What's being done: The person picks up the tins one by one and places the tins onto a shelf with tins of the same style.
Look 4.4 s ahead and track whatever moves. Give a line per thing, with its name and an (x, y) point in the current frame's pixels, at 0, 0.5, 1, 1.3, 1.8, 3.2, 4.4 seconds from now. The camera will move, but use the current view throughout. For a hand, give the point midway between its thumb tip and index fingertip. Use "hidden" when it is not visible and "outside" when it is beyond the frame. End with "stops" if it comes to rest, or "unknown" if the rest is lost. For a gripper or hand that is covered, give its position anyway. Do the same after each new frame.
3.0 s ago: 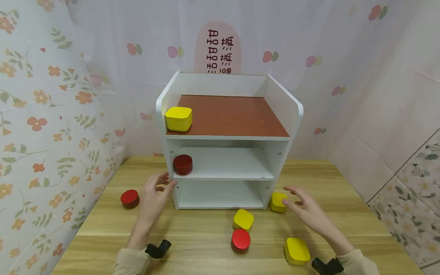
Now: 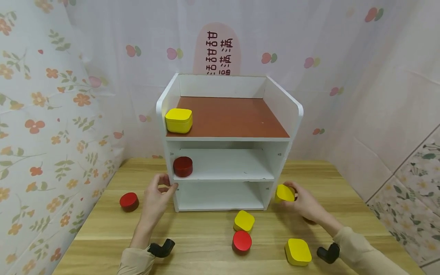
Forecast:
yellow square tin: (284, 194) (296, 189) (301, 182) (295, 177) (272, 156) (217, 120) (215, 120)
right hand: (285, 194) (296, 189) (300, 184) (295, 178) (273, 158) (215, 119) (212, 112)

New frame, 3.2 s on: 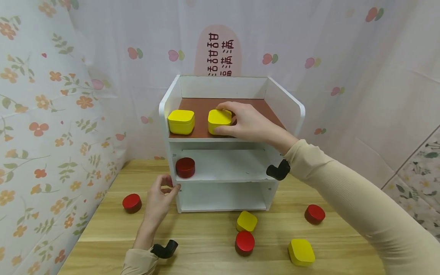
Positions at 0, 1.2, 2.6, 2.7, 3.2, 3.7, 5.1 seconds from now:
right hand: (217, 121) (214, 113) (265, 148) (273, 155) (301, 184) (308, 215) (298, 246)

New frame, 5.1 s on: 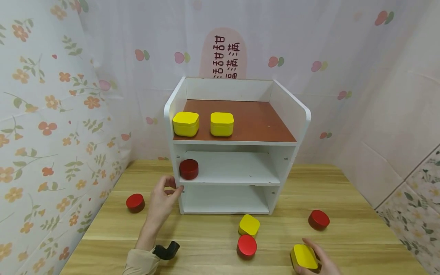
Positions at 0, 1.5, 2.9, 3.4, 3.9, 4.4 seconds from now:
yellow square tin: (304, 258) (293, 224) (266, 145) (257, 129) (253, 123) (254, 122)
right hand: (301, 253) (290, 223) (263, 147) (254, 129) (250, 123) (250, 121)

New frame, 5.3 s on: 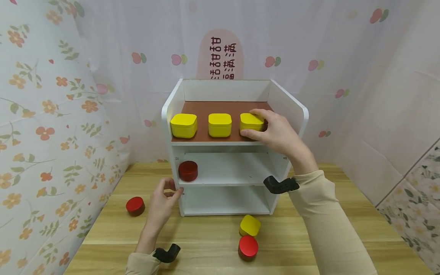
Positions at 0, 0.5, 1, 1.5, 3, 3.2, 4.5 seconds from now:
right hand: (249, 122) (251, 116) (261, 126) (265, 164) (253, 222) stops

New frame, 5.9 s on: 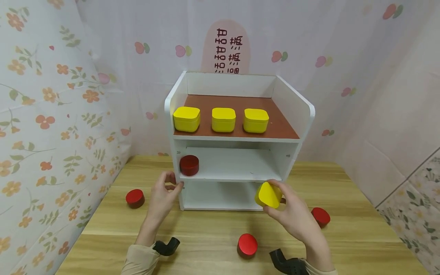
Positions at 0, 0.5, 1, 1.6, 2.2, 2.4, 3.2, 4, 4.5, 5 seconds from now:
yellow square tin: (268, 196) (284, 173) (294, 149) (293, 124) (291, 117) (290, 118) (286, 123) stops
right hand: (269, 196) (284, 174) (294, 150) (294, 126) (292, 117) (290, 117) (285, 121) (280, 110) (295, 116) (296, 155)

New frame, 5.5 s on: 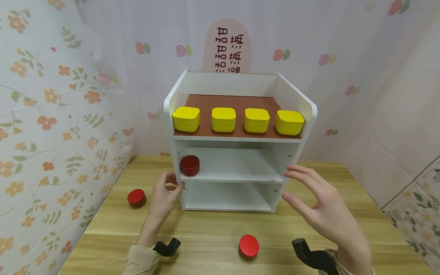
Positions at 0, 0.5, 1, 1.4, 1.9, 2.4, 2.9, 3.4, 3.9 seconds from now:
right hand: (287, 188) (271, 200) (260, 206) (247, 218) (246, 227) (247, 238) (250, 247) (250, 251) (249, 251)

